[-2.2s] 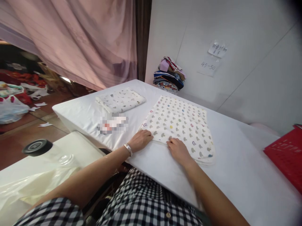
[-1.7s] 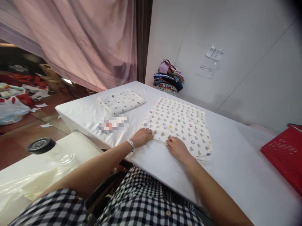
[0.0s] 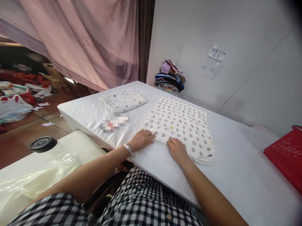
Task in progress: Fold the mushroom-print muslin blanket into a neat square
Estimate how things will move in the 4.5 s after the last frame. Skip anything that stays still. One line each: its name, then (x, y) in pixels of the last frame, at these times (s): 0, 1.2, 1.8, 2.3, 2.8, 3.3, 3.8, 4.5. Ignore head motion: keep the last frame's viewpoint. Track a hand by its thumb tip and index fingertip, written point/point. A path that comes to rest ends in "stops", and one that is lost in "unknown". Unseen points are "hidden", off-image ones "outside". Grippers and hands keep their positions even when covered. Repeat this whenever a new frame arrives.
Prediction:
left hand: (154, 141)/(155, 138) (161, 141)/(161, 141) stops
right hand: (169, 144)/(167, 144) (209, 161)/(204, 157) (210, 159)/(204, 156) (208, 163)/(204, 162) (209, 162)/(205, 161) (210, 163)/(205, 161) (209, 161)/(207, 162) (210, 160)/(206, 160)

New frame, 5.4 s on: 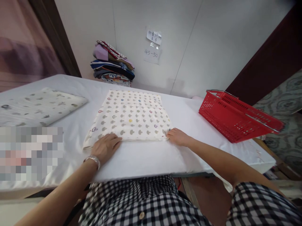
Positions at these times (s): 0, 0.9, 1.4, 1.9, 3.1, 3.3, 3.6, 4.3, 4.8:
left hand: (120, 141)/(121, 140) (120, 141)/(121, 140) (120, 141)/(121, 140) (120, 141)/(121, 141) (120, 141)/(122, 141) (120, 142)/(122, 141) (149, 140)/(148, 139) (167, 135)/(166, 137) (167, 135)/(165, 136)
right hand: (170, 138)/(168, 138) (170, 136)/(165, 135) (170, 137)/(167, 138) (170, 136)/(168, 138) (171, 138)/(169, 139) (171, 138)/(168, 138) (170, 138)/(167, 138) (175, 135)/(175, 130) (171, 135)/(173, 131)

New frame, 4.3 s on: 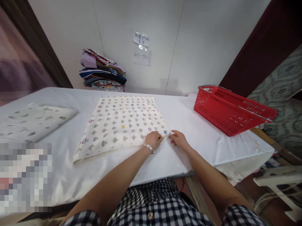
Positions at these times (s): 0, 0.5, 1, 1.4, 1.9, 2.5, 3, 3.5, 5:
left hand: (162, 137)/(161, 140) (162, 137)/(161, 138) (162, 136)/(162, 138) (163, 138)/(163, 139) (162, 137)/(162, 137) (161, 134)/(161, 135) (159, 142)/(160, 143) (164, 141)/(165, 141) (150, 144)/(153, 141)
right hand: (171, 136)/(170, 131) (167, 137)/(169, 132) (166, 135)/(169, 129) (167, 134)/(170, 128) (168, 135)/(167, 127) (164, 134)/(163, 134) (164, 130)/(164, 131) (166, 133)/(164, 134) (168, 138)/(165, 138)

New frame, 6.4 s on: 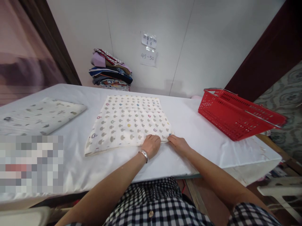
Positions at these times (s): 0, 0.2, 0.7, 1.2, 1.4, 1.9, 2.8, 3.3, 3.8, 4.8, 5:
left hand: (159, 142)/(160, 144) (158, 143)/(160, 143) (158, 144)/(160, 144) (140, 143)/(142, 143) (122, 145)/(127, 141) (91, 156)/(90, 151) (91, 150)/(88, 156) (88, 149)/(84, 152) (84, 145)/(80, 150) (147, 150)/(147, 143) (159, 149)/(161, 144)

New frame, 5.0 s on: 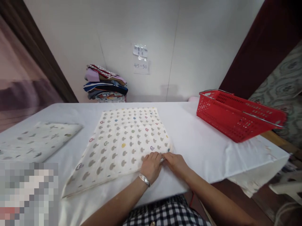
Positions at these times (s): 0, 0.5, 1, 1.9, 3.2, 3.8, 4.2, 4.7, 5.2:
left hand: (161, 164)/(162, 158) (161, 158)/(161, 157) (161, 159)/(162, 158) (161, 158)/(161, 158) (173, 159)/(173, 149) (171, 152)/(172, 153) (172, 154)/(171, 155) (174, 156)/(172, 157) (172, 152)/(171, 154)
right hand: (165, 161)/(161, 158) (176, 144)/(174, 145) (172, 142)/(172, 148) (172, 148)/(169, 148) (174, 150)/(175, 151) (173, 150)/(174, 152) stops

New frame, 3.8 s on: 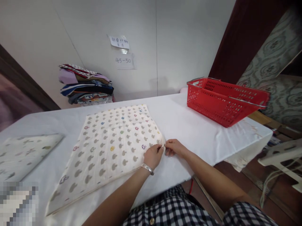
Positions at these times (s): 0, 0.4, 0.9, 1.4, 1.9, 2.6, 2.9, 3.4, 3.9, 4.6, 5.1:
left hand: (162, 147)/(163, 148) (163, 150)/(163, 151) (165, 151)/(164, 152) (163, 148)/(163, 150) (166, 149)/(164, 152) (165, 152)/(164, 149) (159, 152)/(160, 149) (160, 153)/(161, 151) (161, 154)/(162, 151) (150, 133)/(148, 131) (153, 126)/(149, 121)
right hand: (164, 145)/(165, 147) (166, 147)/(166, 148) (165, 145)/(166, 148) (165, 146)/(165, 148) (166, 146)/(166, 149) (164, 145)/(165, 149) (160, 137)/(162, 144) (156, 126)/(156, 130) (154, 125)/(156, 129) (157, 127)/(157, 130) (157, 128)/(157, 130)

